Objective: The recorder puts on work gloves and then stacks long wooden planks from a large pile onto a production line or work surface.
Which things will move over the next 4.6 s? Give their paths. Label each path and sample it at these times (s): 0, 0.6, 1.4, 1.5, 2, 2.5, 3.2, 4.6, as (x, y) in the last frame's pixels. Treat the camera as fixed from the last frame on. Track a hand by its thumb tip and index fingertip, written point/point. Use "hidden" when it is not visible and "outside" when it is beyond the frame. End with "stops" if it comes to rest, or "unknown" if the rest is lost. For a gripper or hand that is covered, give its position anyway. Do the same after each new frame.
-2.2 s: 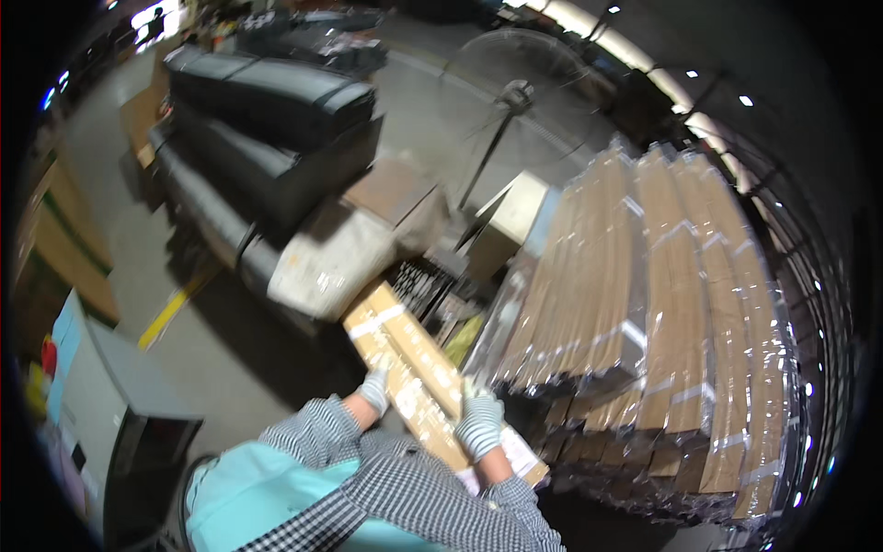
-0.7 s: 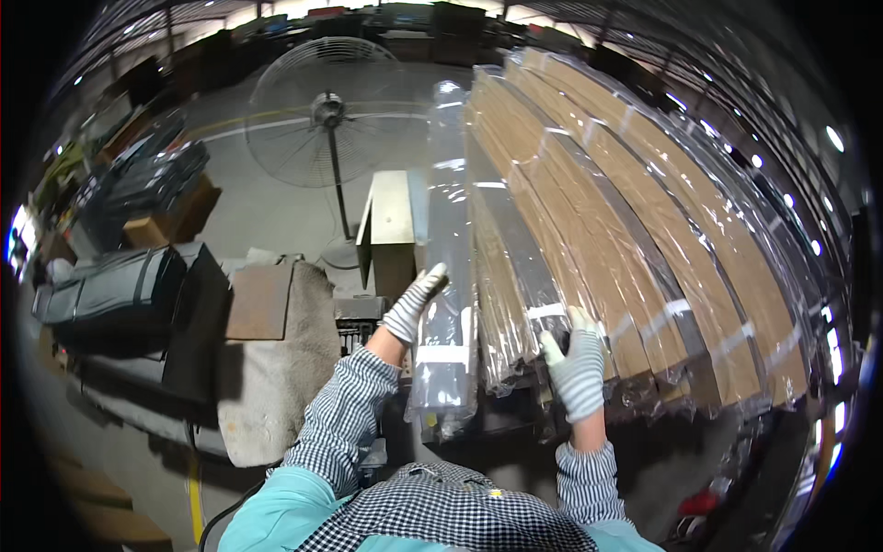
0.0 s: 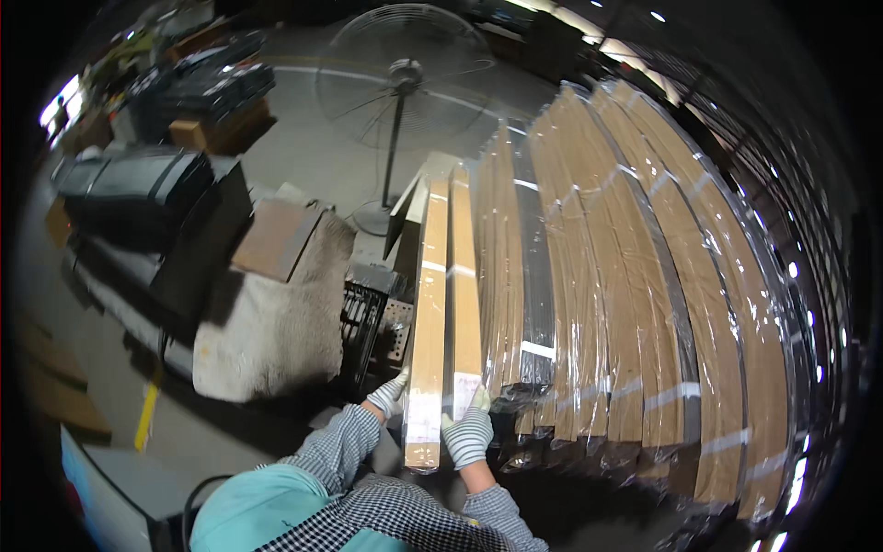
plastic-wrapped plank bundle: (429, 317) (416, 405) (374, 453) (359, 443) (334, 408) (369, 360) hidden hidden
plastic-wrapped plank bundle: (465, 310) (444, 395) (395, 422) (377, 407) (350, 375) (377, 335) hidden hidden
plastic-wrapped plank bundle: (533, 262) (533, 262) (533, 262) (533, 262) (533, 262) (532, 253) (449, 286) (405, 400)
plastic-wrapped plank bundle: hidden hidden hidden hidden hidden hidden (514, 282) (431, 383)
left hand: (408, 362)/(428, 370) (437, 475)/(438, 474) (381, 446)/(388, 448) (347, 417)/(363, 417) (300, 372)/(328, 369) (370, 369)/(385, 380) (429, 310)/(444, 327) (423, 456)/(425, 454)
right hand: (445, 418)/(485, 388) (473, 523)/(506, 493) (444, 484)/(455, 443) (420, 462)/(428, 419) (373, 404)/(374, 365) (522, 363)/(550, 351) (496, 374)/(538, 358) (477, 518)/(497, 502)

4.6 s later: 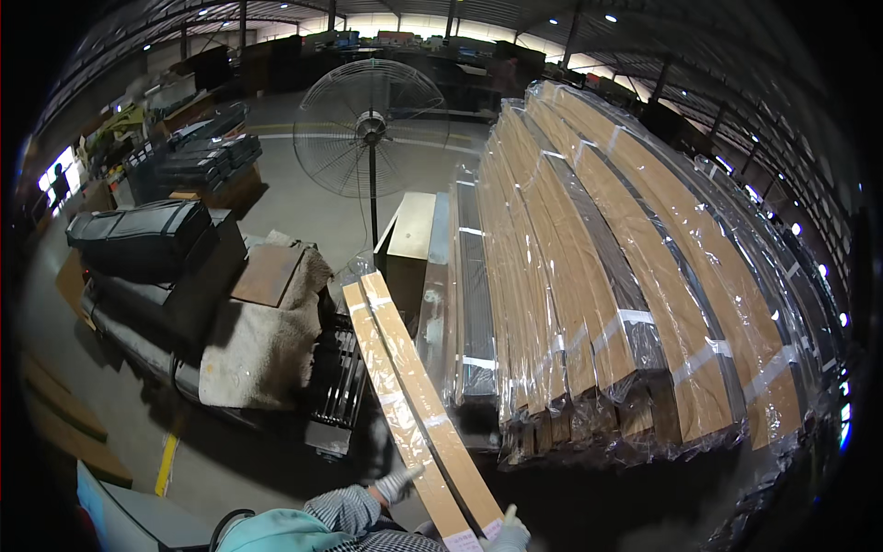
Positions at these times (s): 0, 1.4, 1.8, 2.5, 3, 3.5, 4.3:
plastic-wrapped plank bundle: (396, 410) (329, 428) (346, 387) (338, 355) hidden hidden hidden
plastic-wrapped plank bundle: (424, 396) (354, 403) (361, 368) hidden hidden hidden hidden
plastic-wrapped plank bundle: (475, 290) (475, 290) (475, 290) (437, 315) (423, 320) (429, 315) (405, 348)
plastic-wrapped plank bundle: hidden hidden hidden (471, 307) (466, 293) (465, 292) (426, 333)
left hand: (423, 467)/(429, 468) (308, 407)/(334, 405) (311, 381)/(328, 386) (431, 365)/(435, 367) (402, 360)/(424, 372) (407, 363)/(433, 374) (426, 452)/(427, 448)
right hand: (487, 526)/(507, 508) (378, 434)/(376, 394) (381, 358)/(392, 330) (416, 416)/(447, 390) (460, 375)/(486, 373) (457, 376)/(481, 369) (429, 459)/(470, 431)

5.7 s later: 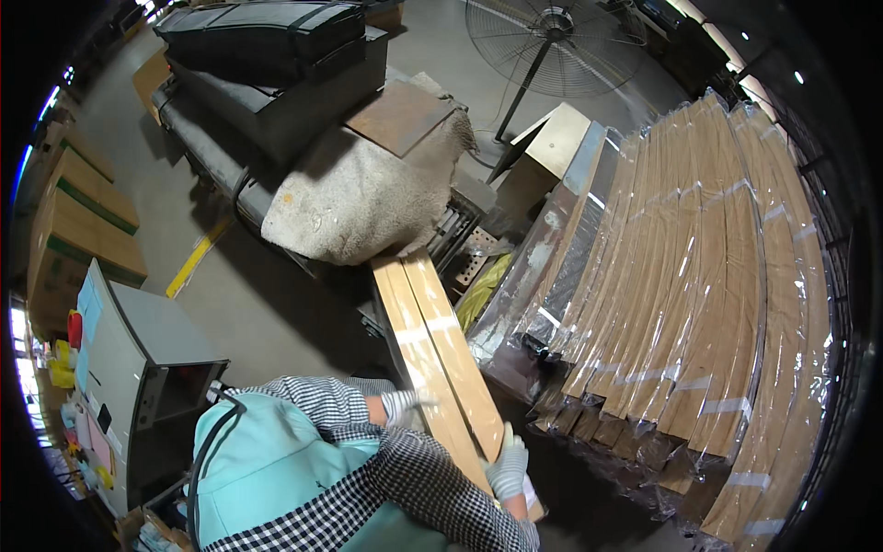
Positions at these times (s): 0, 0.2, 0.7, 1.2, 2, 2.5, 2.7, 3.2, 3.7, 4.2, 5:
plastic-wrapped plank bundle: (425, 373) (413, 354) (423, 325) (447, 269) hidden hidden hidden hidden hidden hidden hidden
plastic-wrapped plank bundle: (455, 356) (447, 330) (453, 297) (461, 246) hidden hidden hidden hidden hidden hidden hidden
plastic-wrapped plank bundle: hidden hidden (798, 303) (798, 303) (665, 277) (648, 252) (578, 217) (506, 292) (483, 303) (444, 354) (427, 344)
plastic-wrapped plank bundle: hidden hidden hidden hidden (796, 382) (760, 335) (681, 262) (537, 293) (518, 302) (476, 340) (452, 311)
left hand: (440, 398)/(448, 405) (412, 325)/(432, 338) (372, 261)/(406, 275) (407, 234)/(418, 246) (699, 259)/(704, 276) (646, 266)/(667, 281) (555, 220)/(593, 247) (479, 329)/(485, 340) (487, 338)/(481, 332) (451, 418)/(450, 426) (423, 312)/(428, 329)
right hand: (478, 460)/(509, 425) (473, 408)/(500, 364) (458, 329)/(475, 284) unknown

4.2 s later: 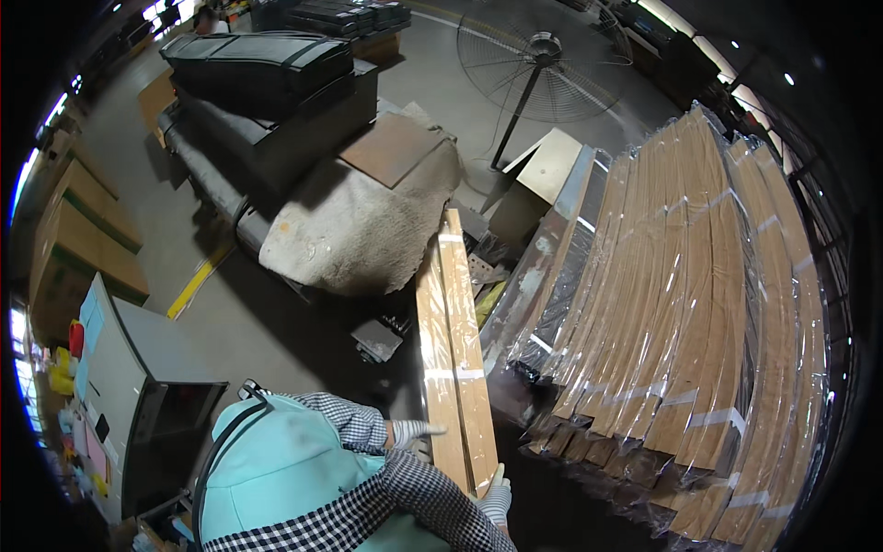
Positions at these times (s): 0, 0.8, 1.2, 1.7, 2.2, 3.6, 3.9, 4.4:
plastic-wrapped plank bundle: (439, 379) (420, 369) (434, 328) (430, 290) hidden hidden hidden hidden
plastic-wrapped plank bundle: (469, 366) (443, 337) (456, 302) (454, 271) hidden hidden hidden hidden
plastic-wrapped plank bundle: (738, 290) (738, 290) (738, 290) (746, 306) (576, 235) (491, 338) (459, 354) (427, 364)
plastic-wrapped plank bundle: (566, 280) (566, 280) (566, 280) (566, 280) (551, 323) (520, 337) (488, 349) (457, 340)
left hand: (445, 442)/(444, 449) (415, 338)/(422, 355) (390, 279)/(416, 290) (486, 314)/(492, 331) (542, 245)/(546, 265) (475, 438)/(476, 431) (459, 410)/(460, 410) (413, 335)/(415, 343)
right hand: (463, 495)/(506, 465) (469, 401)/(491, 354) (475, 318)/(484, 289) (717, 432)/(733, 436) (526, 374)/(549, 368) (478, 451)/(514, 446) (462, 476)/(495, 464) (466, 405)/(497, 371)

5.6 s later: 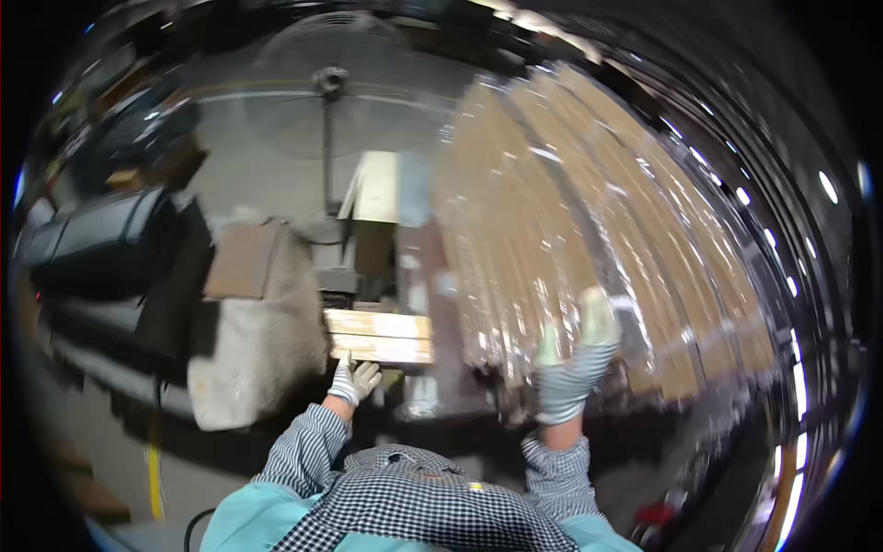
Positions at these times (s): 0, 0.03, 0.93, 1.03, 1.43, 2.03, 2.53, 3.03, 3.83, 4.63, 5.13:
plastic-wrapped plank bundle: (582, 221) (582, 221) (444, 263) (434, 295) (427, 361) (395, 388) (378, 425) (360, 386) (344, 358) hidden hidden
plastic-wrapped plank bundle: hidden hidden (492, 235) (479, 249) (454, 348) (417, 368) (387, 393) (368, 354) (344, 330) hidden hidden
plastic-wrapped plank bundle: hidden hidden (539, 251) (539, 251) (539, 251) (539, 251) (539, 251) (539, 251) (472, 254) (426, 334) (428, 375)
plastic-wrapped plank bundle: hidden hidden hidden hidden hidden hidden hidden hidden (518, 258) (449, 322) (449, 358)
left hand: (343, 348)/(361, 352) (357, 347)/(377, 353) (403, 303)/(453, 317) (407, 331)/(446, 336) (454, 445)/(458, 445) (449, 450)/(438, 452) (363, 407)/(374, 420) (297, 373)/(320, 369) (461, 306)/(461, 302) (434, 421)/(442, 432) (458, 421)/(450, 422)
right hand: (545, 326)/(578, 298) (592, 322)/(630, 300) (490, 350)/(506, 328) (470, 367)/(509, 338) (493, 485)/(521, 451) (476, 479)/(493, 440) (436, 431)/(431, 388) (366, 366)/(361, 330) (534, 358)/(564, 338) (469, 469)/(500, 439) (471, 445)/(494, 416)

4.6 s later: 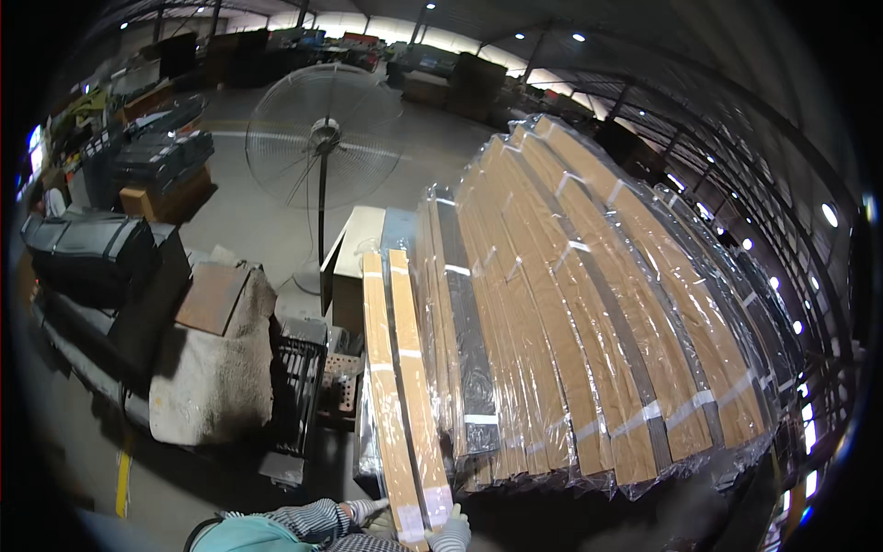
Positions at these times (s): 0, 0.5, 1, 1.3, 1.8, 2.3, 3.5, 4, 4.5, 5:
plastic-wrapped plank bundle: (386, 393) (388, 434) (344, 499) (325, 480) (317, 465) (326, 399) hidden hidden hidden hidden
plastic-wrapped plank bundle: (415, 384) (414, 419) (364, 475) (341, 449) (331, 429) (328, 374) hidden hidden hidden hidden
plastic-wrapped plank bundle: (466, 331) (466, 331) (466, 331) (466, 331) (466, 331) (471, 330) (383, 375) (372, 431) (345, 491) (327, 473)
plastic-wrapped plank bundle: hidden hidden hidden hidden hidden hidden (411, 365) (400, 417) (360, 468) (334, 441)
left hand: (388, 479)/(398, 491) (412, 483)/(408, 483) (349, 500)/(357, 505) (281, 448)/(301, 450) (260, 423)/(284, 420) (309, 408)/(331, 419) (393, 466)/(388, 459) (394, 478)/(397, 482) (380, 514)/(386, 516) (313, 458)/(331, 470)
right hand: (419, 531)/(457, 506) (427, 507)/(455, 482) (433, 546)/(438, 508) (377, 496)/(377, 455) (350, 465)/(347, 425) (462, 424)/(497, 394) (411, 486)/(444, 464) (436, 529)/(466, 501) (426, 534)/(434, 497) (369, 475)/(365, 435)

